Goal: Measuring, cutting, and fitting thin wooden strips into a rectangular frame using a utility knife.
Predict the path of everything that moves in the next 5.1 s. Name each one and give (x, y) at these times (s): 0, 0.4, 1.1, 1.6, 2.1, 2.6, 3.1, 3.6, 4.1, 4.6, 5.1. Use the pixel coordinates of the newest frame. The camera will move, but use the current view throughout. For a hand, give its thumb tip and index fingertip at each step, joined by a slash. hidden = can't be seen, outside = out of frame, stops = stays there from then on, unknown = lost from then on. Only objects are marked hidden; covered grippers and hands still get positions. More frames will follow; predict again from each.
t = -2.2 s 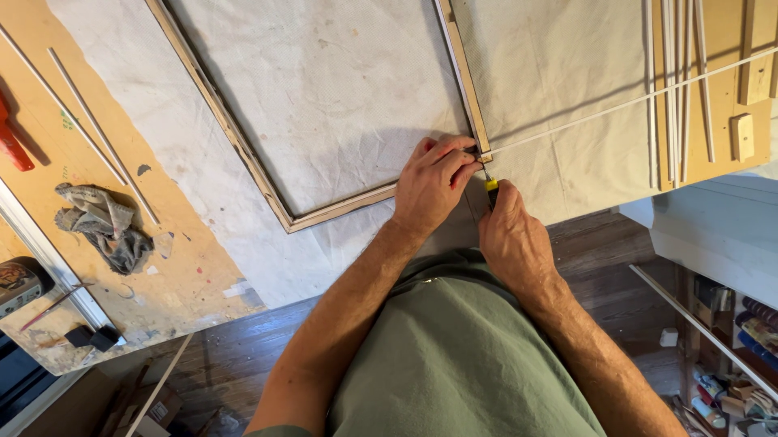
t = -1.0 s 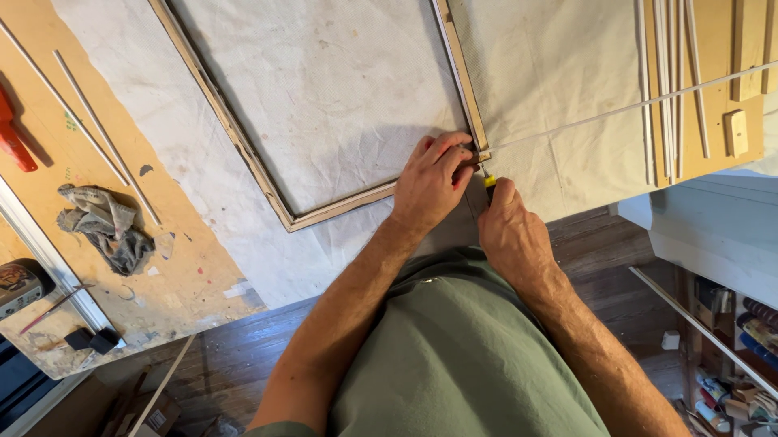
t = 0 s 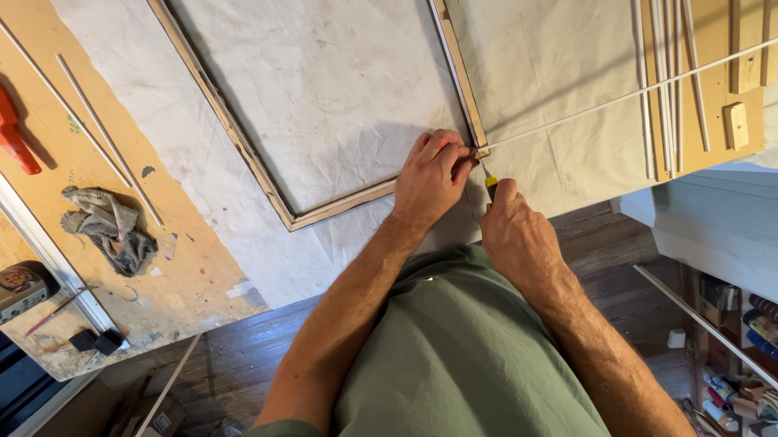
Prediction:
yellow and black utility knife: (492, 186) (493, 189) (494, 185) (496, 183) (540, 207) (494, 189) (493, 191) (540, 162) (561, 60) (578, 43) (578, 43)
long thin white wooden strip: (547, 126) (545, 128) (547, 131) (545, 134) (557, 124) (552, 125) (548, 126) (548, 128) (540, 129) (540, 127) (467, 158)
left hand: (467, 156)/(462, 154) (463, 156)/(462, 154) (473, 159)/(463, 158) (472, 160)/(460, 159) (465, 165)/(460, 159) (463, 158)/(459, 161) (461, 158)/(458, 165) (463, 156)/(458, 158) (455, 150)/(456, 152) (359, 178)/(363, 175) (347, 230)/(332, 209)
right hand: (493, 209)/(503, 204) (495, 214)/(505, 210) (498, 217)/(510, 210) (502, 212)/(515, 209) (530, 231)/(547, 209) (489, 211)/(499, 191) (493, 214)/(501, 194) (526, 182)/(545, 160) (556, 87)/(585, 44) (459, 149)/(446, 154) (466, 148)/(440, 156)

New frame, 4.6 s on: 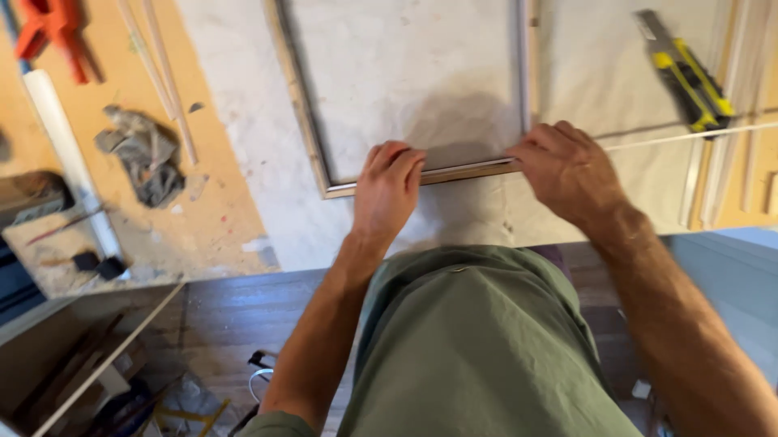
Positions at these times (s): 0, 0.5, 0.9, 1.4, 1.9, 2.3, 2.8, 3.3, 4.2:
long thin white wooden strip: (614, 148) (529, 163) (522, 161) (507, 157) (578, 151) (619, 146) (619, 148) (612, 147) (611, 146)
left hand: (419, 158)/(423, 156) (389, 207)/(382, 183) (384, 208)/(377, 183) (377, 209)/(372, 184) (378, 197)/(375, 182) (376, 188)/(378, 183) (371, 191)/(379, 185) (373, 187)/(377, 184) (357, 193)/(375, 183)
right hand: (523, 152)/(508, 154) (526, 154)/(496, 156) (515, 156)/(511, 153) (517, 151)/(503, 150) (519, 177)/(509, 145) (523, 174)/(517, 155) (521, 178)/(520, 150) (519, 167)/(518, 163) (529, 164)/(528, 164)

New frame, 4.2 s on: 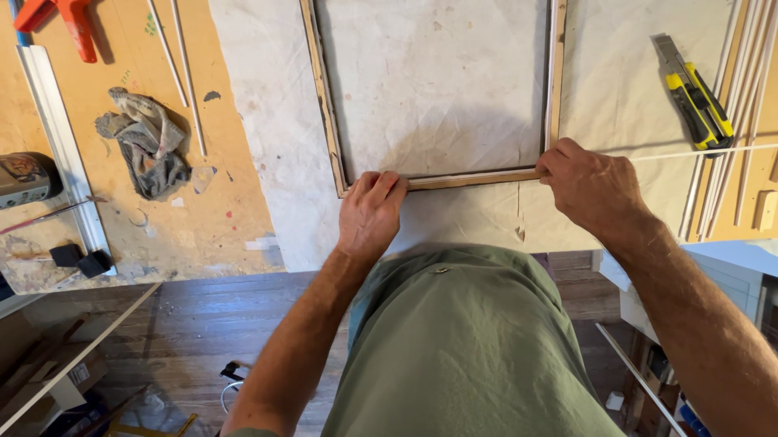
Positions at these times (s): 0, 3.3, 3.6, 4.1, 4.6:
long thin white wooden strip: (635, 159) hidden (489, 176) stops
rectangular wooden frame: (440, 85) (443, 87) (442, 100) stops
left hand: (382, 195)/(401, 185) (364, 214)/(363, 207) (341, 175)/(325, 156) (341, 172)/(331, 154) (319, 192)/(335, 186)
right hand: (549, 174)/(547, 175) (684, 108)/(673, 106) (506, 177)/(500, 168) (490, 173)/(467, 170) (499, 176)/(467, 172)

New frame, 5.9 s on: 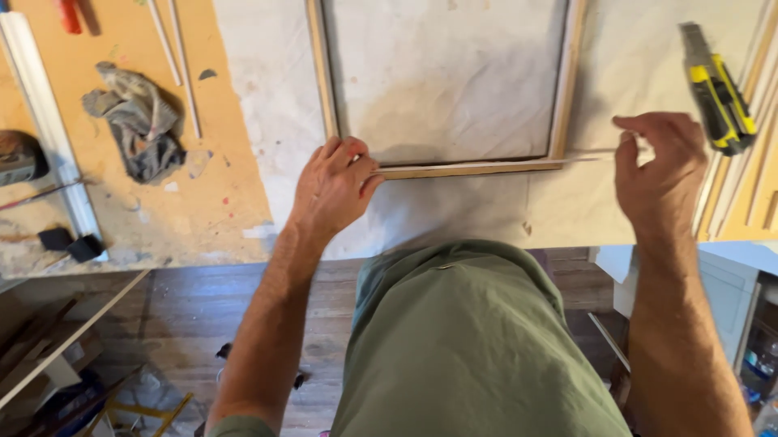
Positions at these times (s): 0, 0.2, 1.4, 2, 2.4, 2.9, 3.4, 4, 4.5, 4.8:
yellow and black utility knife: (717, 97) (717, 97) (700, 179) (670, 193) (634, 222) (585, 253) (630, 193) (597, 204) (568, 205) (560, 204)
long thin white wooden strip: (511, 163) (509, 162) (529, 153) (525, 153) (527, 156) (519, 159) (529, 159) stops
left hand: (382, 170)/(374, 171) (472, 161)/(467, 156) (527, 154)/(533, 150) (513, 157)/(528, 149) (521, 161)/(528, 153) (522, 160)/(529, 158) (526, 160)/(525, 159) (527, 161)/(542, 152) (530, 159)/(547, 147) (530, 159)/(549, 147)
right hand: (630, 134)/(616, 117) (673, 118)/(691, 89) (684, 155)/(693, 141) (659, 175)/(672, 159) (625, 200)/(635, 188) (577, 248)/(556, 240) (612, 191)/(610, 180) (567, 214)/(592, 206) (553, 225)/(568, 198) (545, 226)/(559, 199)

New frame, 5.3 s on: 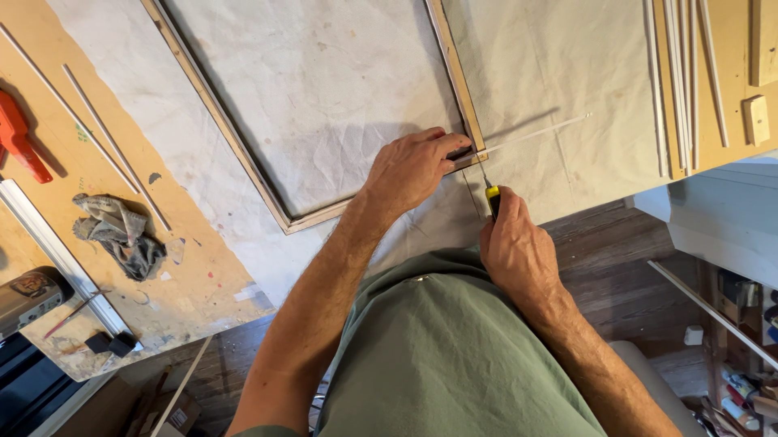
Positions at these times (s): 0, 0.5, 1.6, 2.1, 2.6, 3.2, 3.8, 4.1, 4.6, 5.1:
left hand: (449, 164)/(464, 143) (451, 162)/(466, 141) (451, 163)/(467, 141) (451, 161)/(467, 141) (451, 163)/(468, 142) (463, 169)/(464, 153) (463, 170)/(466, 154) (460, 166)/(462, 158) stops
right hand: (494, 223)/(503, 191) (494, 224)/(502, 193) (494, 223)/(503, 192) (493, 223)/(501, 194) (494, 225)/(504, 202) (493, 225)/(502, 205) (494, 229)/(505, 213) (498, 227)/(508, 213) (495, 231)/(504, 221) (500, 216)/(509, 209)

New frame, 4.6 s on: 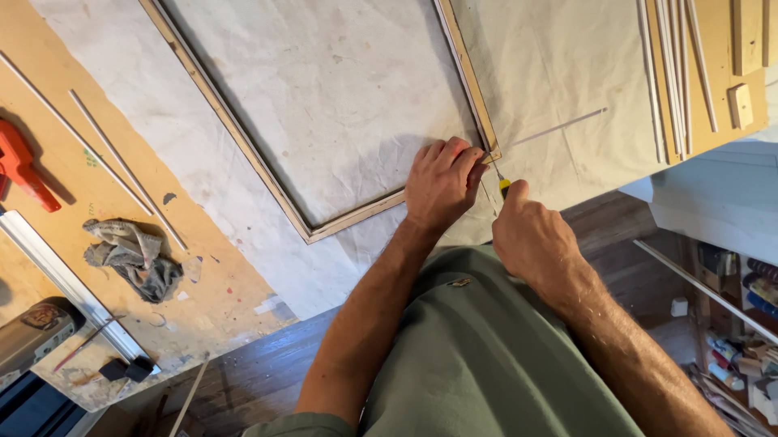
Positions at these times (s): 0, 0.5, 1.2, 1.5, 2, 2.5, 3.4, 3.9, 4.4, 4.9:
yellow and black utility knife: (504, 187) (505, 178) (531, 176) (546, 196) (747, 197) (725, 178) (720, 173) (723, 181) (773, 173) (695, 185)
long thin white wooden strip: (466, 166) (462, 165) (458, 164) (468, 165) (663, 139) (670, 136) (688, 134) (620, 162) (616, 176) (495, 264)
left hand: (483, 164)/(478, 155) (481, 164)/(477, 156) (480, 166)/(474, 159) (487, 161)/(481, 161) (677, 141)/(686, 128) (681, 139)/(682, 136) (697, 135)/(702, 132) (711, 138)/(713, 134) (704, 145)/(702, 133) (624, 208)/(621, 204)
right hand: (512, 222)/(519, 211) (518, 208)/(523, 200) (528, 201)/(548, 189) (540, 214)/(550, 199) (714, 209)/(714, 202) (695, 194)/(703, 179) (690, 195)/(698, 189) (691, 204)/(699, 196) (729, 185)/(737, 178) (620, 198)/(641, 179)

